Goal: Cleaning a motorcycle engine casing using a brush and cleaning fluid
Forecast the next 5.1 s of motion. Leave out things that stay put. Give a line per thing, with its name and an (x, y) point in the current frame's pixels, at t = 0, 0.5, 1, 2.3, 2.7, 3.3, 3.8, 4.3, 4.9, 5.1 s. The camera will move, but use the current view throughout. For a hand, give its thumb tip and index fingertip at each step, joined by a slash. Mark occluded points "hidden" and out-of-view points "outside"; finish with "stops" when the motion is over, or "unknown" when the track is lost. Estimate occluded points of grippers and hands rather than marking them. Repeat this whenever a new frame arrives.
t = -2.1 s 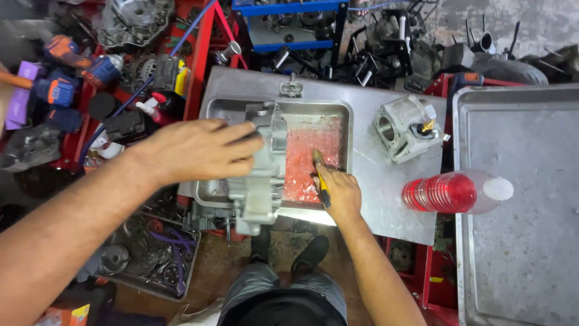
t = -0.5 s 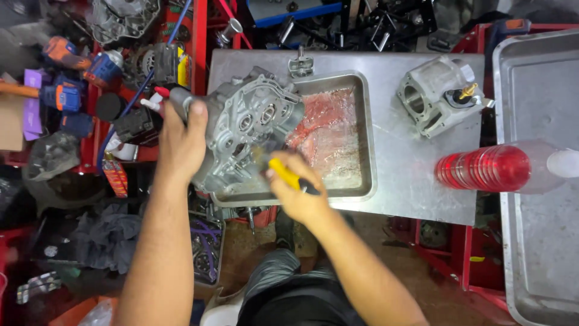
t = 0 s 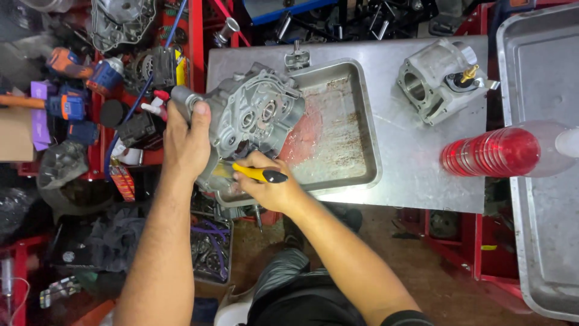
silver engine casing: (246, 122) (245, 121) (241, 124) (246, 118) (229, 121) (222, 131) (239, 115) stops
yellow-handled brush: (251, 172) (257, 179) (318, 154) (236, 171) (234, 155) (219, 116) (329, 88) (279, 119) (290, 122) (283, 108)
left hand: (200, 103)/(185, 95) (200, 102)/(187, 96) (187, 97)/(187, 97) (206, 90)/(229, 91) (194, 91)/(224, 85) (196, 100)/(208, 74) (210, 98)/(194, 79) (201, 75)/(182, 72) (200, 79)/(184, 81) (200, 80)/(183, 80)
right hand: (239, 174)/(239, 162) (248, 183)/(247, 176) (313, 158)/(318, 152) (222, 184)/(225, 170) (221, 169)/(230, 158) (214, 127)/(218, 119) (311, 89)/(318, 82) (266, 118)/(271, 109) (274, 118)/(278, 108) (272, 110)/(274, 98)

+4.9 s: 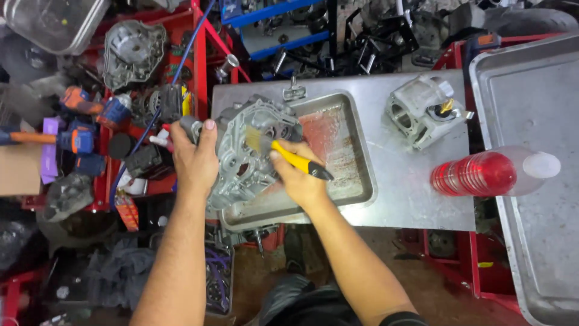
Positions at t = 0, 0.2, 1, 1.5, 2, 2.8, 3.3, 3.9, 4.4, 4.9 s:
yellow-handled brush: (289, 156) (283, 144) (300, 149) (299, 143) (318, 152) (299, 144) (303, 146) (313, 180) (302, 186) (302, 186)
right hand: (274, 153)/(278, 144) (273, 147)/(274, 137) (289, 150)/(290, 143) (290, 144)/(294, 136) (311, 155)/(314, 149) (290, 146)/(293, 138) (297, 150)/(297, 140) (320, 176)/(312, 173) (273, 152)/(265, 141) (289, 145)/(272, 136)

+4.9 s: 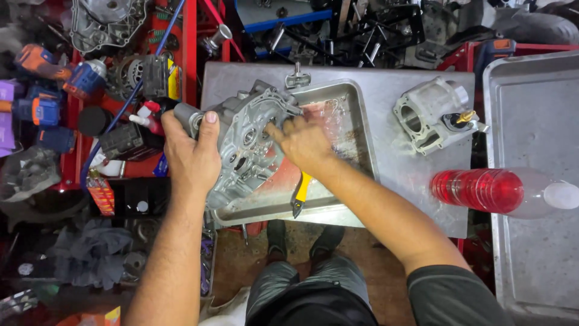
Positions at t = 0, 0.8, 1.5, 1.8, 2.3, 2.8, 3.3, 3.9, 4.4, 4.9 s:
yellow-handled brush: (302, 187) (302, 187) (303, 140) (303, 135) (286, 155) (248, 195) (273, 185) (262, 194) (313, 168) (267, 169)
right hand: (289, 140)/(271, 129) (281, 147)/(265, 127) (291, 142)/(298, 131) (284, 135)/(292, 125) (258, 155)/(266, 154) (229, 198)/(234, 192) (264, 190)/(268, 182) (253, 199)/(260, 198) (305, 171)/(311, 166) (244, 168)/(250, 164)

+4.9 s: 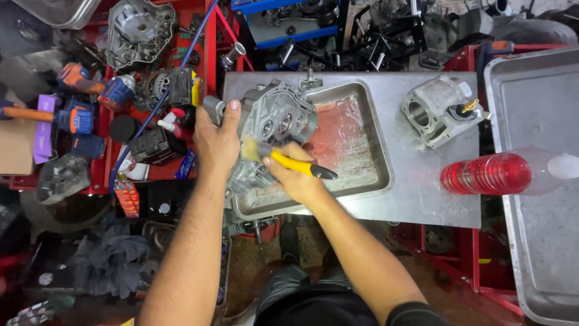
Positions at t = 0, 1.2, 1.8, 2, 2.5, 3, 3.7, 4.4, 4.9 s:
yellow-handled brush: (288, 161) (309, 141) (306, 167) (302, 147) (291, 126) (324, 131) (317, 138) (309, 137) (312, 136)
right hand: (266, 162)/(271, 158) (289, 141)/(290, 131) (285, 166)/(287, 154) (282, 154)/(283, 140) (280, 126)/(284, 116) (306, 126)/(310, 118) (295, 134)/(299, 127) (296, 139)/(297, 128) (291, 132)/(294, 124)

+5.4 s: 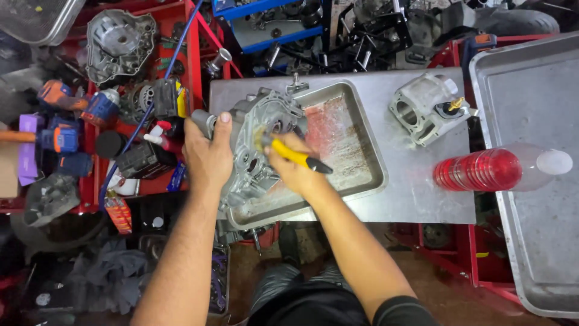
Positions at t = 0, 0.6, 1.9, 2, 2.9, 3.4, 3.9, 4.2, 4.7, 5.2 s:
silver engine casing: (258, 145) (259, 145) (256, 141) (257, 141) (261, 144) (263, 141) (256, 148) (246, 152) (243, 156) (248, 153)
yellow-handled brush: (289, 152) (328, 151) (292, 167) (278, 171) (293, 169) (286, 171) (267, 135) (236, 117) (245, 128) (251, 158)
left hand: (226, 113)/(210, 119) (227, 115)/(210, 119) (221, 109)/(206, 116) (227, 111)/(210, 116) (233, 111)/(217, 120) (224, 110)/(207, 115) (199, 113)/(206, 111) (190, 111)/(205, 111) (183, 120)/(218, 99) (187, 124)/(227, 97)
right hand: (262, 156)/(263, 145) (324, 158)/(328, 148) (271, 168)/(272, 156) (268, 165)/(270, 156) (278, 174)/(277, 165) (265, 172)/(266, 164) (238, 141)/(244, 135) (226, 127)/(226, 116) (231, 133)/(239, 124) (244, 166)/(252, 160)

